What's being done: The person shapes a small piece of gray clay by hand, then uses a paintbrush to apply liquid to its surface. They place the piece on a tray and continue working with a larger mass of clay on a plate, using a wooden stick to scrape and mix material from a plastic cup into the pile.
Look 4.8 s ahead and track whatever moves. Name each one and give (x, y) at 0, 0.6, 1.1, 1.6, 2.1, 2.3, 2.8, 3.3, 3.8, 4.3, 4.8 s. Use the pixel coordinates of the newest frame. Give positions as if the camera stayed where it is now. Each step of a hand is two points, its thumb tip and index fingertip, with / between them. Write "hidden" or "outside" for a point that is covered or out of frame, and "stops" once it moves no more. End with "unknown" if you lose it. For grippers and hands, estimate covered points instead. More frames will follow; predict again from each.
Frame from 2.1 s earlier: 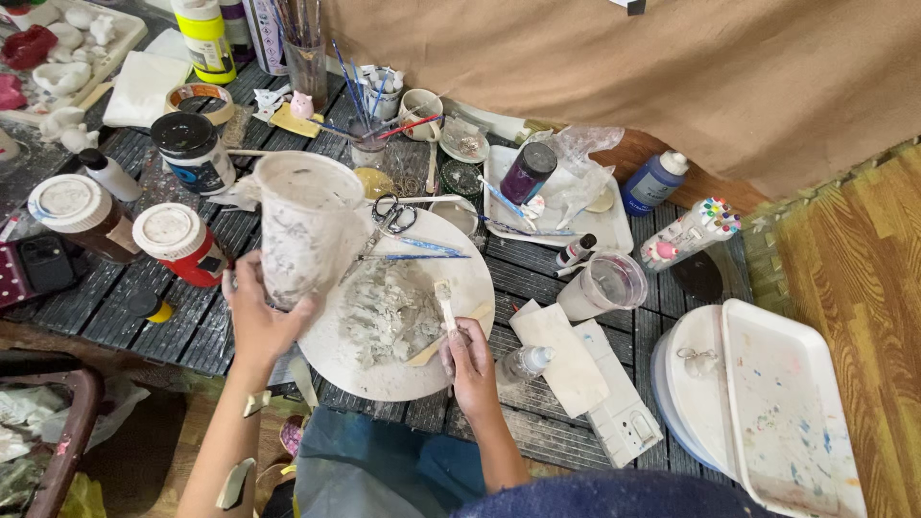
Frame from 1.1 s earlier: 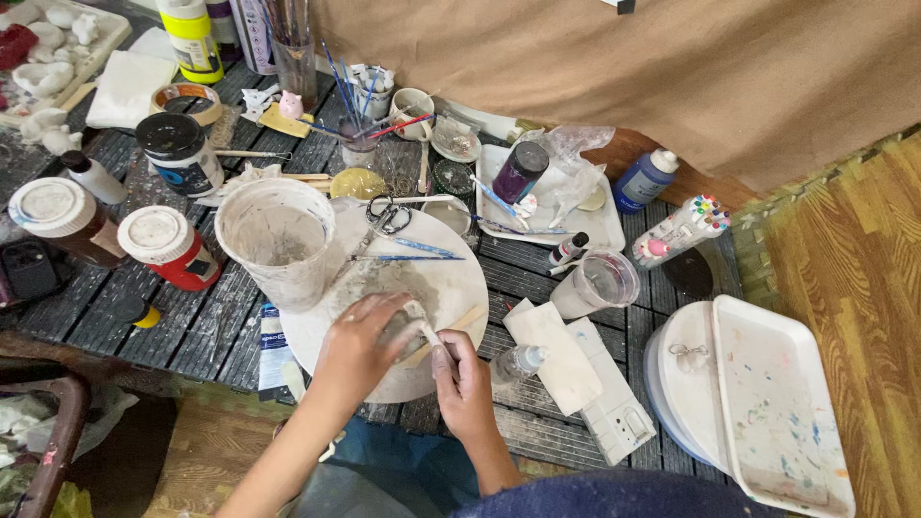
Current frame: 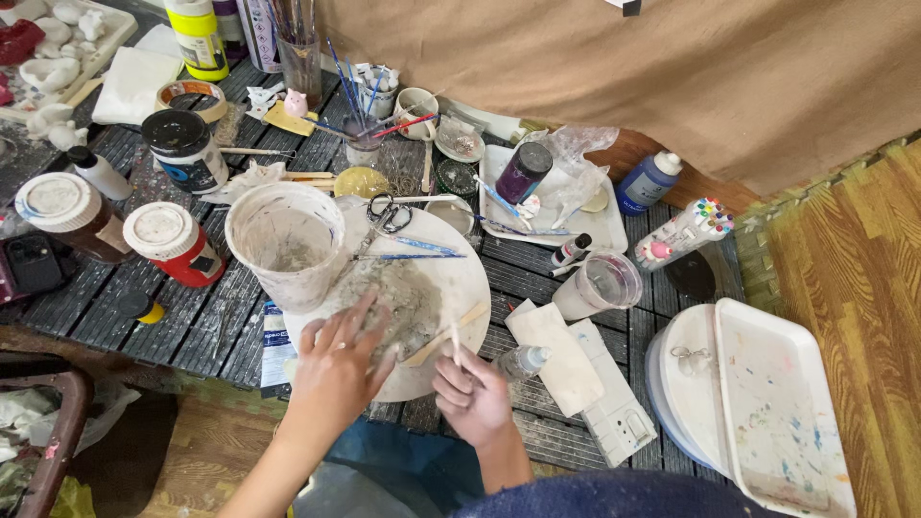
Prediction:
pale sculpting spatula: (456, 342) (433, 339) (430, 342) (422, 323) (426, 320) (422, 335) (419, 326) (421, 331) (417, 319) (415, 329) (435, 322)
left hand: (393, 352)/(387, 316) (437, 341)/(435, 297) (425, 327)/(425, 298) (399, 308)/(399, 286) (394, 317)/(393, 289) (404, 327)/(408, 303) (390, 327)/(402, 291) (411, 329)/(411, 303) (380, 306)/(390, 285) (407, 322)/(396, 309) (378, 330)/(389, 305)
right hand: (463, 351)/(452, 359) (447, 357)/(440, 374) (441, 354)/(435, 369) (436, 344)/(425, 360) (433, 343)/(428, 335) (432, 348)/(431, 335) (439, 350)/(434, 324) (433, 356)/(431, 326) (435, 351)/(436, 323) (435, 352)/(434, 329) (456, 344)/(448, 325)

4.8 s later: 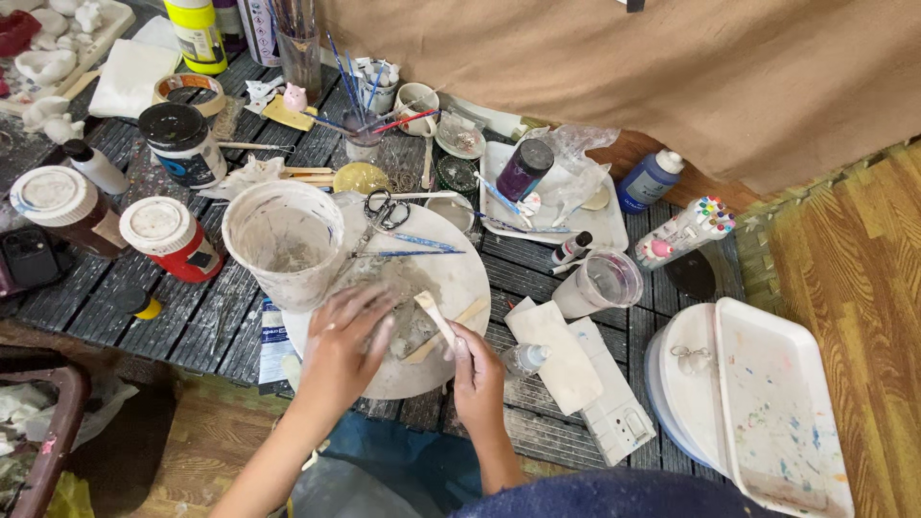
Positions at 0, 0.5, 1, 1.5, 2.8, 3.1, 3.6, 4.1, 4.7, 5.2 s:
clay-stained plastic cup: (286, 243) (286, 243) (353, 305) (375, 335) (401, 329) (400, 332) (394, 340) (398, 347) (324, 332) (335, 341)
pale sculpting spatula: (437, 319) (439, 314) (455, 353) (520, 282) (476, 252) (482, 253) (477, 260) (491, 263) (467, 327) (423, 366)
left hand: (381, 327)/(392, 302) (331, 334)/(293, 311) (345, 317)/(310, 262) (354, 364)/(337, 296) (402, 375)/(392, 286) (406, 376)/(388, 287) (399, 372)/(373, 298) (401, 376)/(376, 303) (373, 362)/(362, 304) (388, 363)/(334, 299)
right hand: (458, 342)/(451, 322) (453, 342)/(447, 324) (471, 368)/(470, 348) (472, 320)/(475, 313) (433, 287)/(444, 299) (432, 290)/(443, 300) (430, 297)/(443, 308) (433, 308)/(459, 305) (462, 350)/(458, 318) (454, 402)/(449, 377)

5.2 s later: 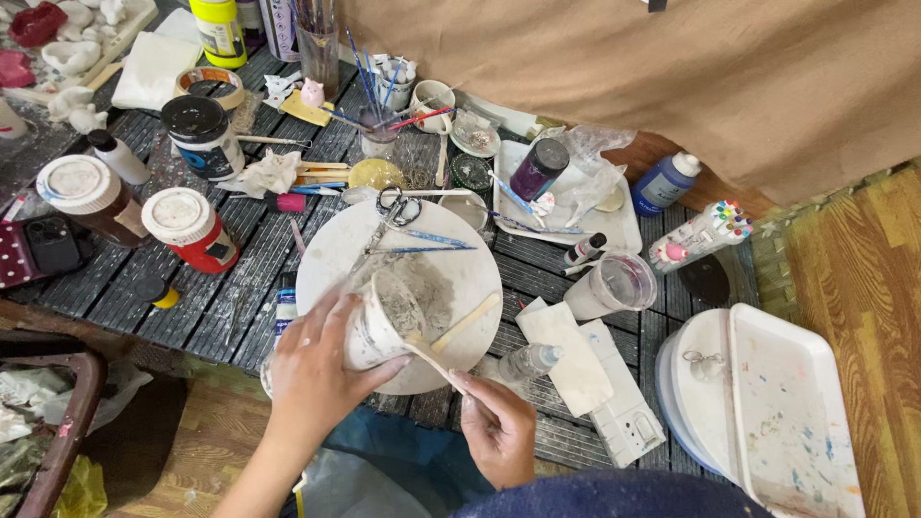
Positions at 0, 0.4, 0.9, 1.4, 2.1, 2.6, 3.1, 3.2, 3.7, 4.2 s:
clay-stained plastic cup: (353, 334) (350, 338) (347, 338) (336, 320) (351, 325) (352, 351) (350, 355) (350, 352) (356, 352) (371, 270)
pale sculpting spatula: (436, 363) (430, 359) (422, 322) (417, 341) (440, 310) (421, 340) (419, 317) (418, 312) (377, 298) (455, 304)
small metal scissors: (391, 216) (391, 216) (391, 216) (391, 216) (374, 217) (335, 239) (335, 239) (335, 239) (335, 239) hidden
flat wooden stick: (466, 321) (466, 321) (466, 321) (466, 321) (479, 296) (470, 277) stops
thin dark blue paintbrush: (423, 249) (423, 249) (423, 249) (423, 249) (412, 246) (395, 246) (395, 246) (395, 246) (395, 246) hidden
light blue paintbrush: (433, 237) (433, 237) (433, 237) (433, 237) (418, 233) (386, 236) (386, 236) (386, 236) (386, 236) hidden
left hand: (403, 358)/(353, 293) (405, 368)/(372, 289) (403, 362)/(353, 287) (396, 345)/(346, 268) (410, 344)/(361, 270) (368, 325)/(333, 284) (369, 338)/(338, 286) (369, 340)/(338, 287) (374, 346)/(325, 284) (400, 283)/(339, 214)
right hand: (466, 400)/(462, 375) (460, 386)/(454, 364) (453, 356)/(448, 327) (449, 371)/(442, 349) (462, 337)/(451, 326) (442, 377)/(441, 355) (441, 345)/(439, 326) (442, 344)/(440, 323) (411, 330)/(405, 310) (470, 338)/(468, 313)

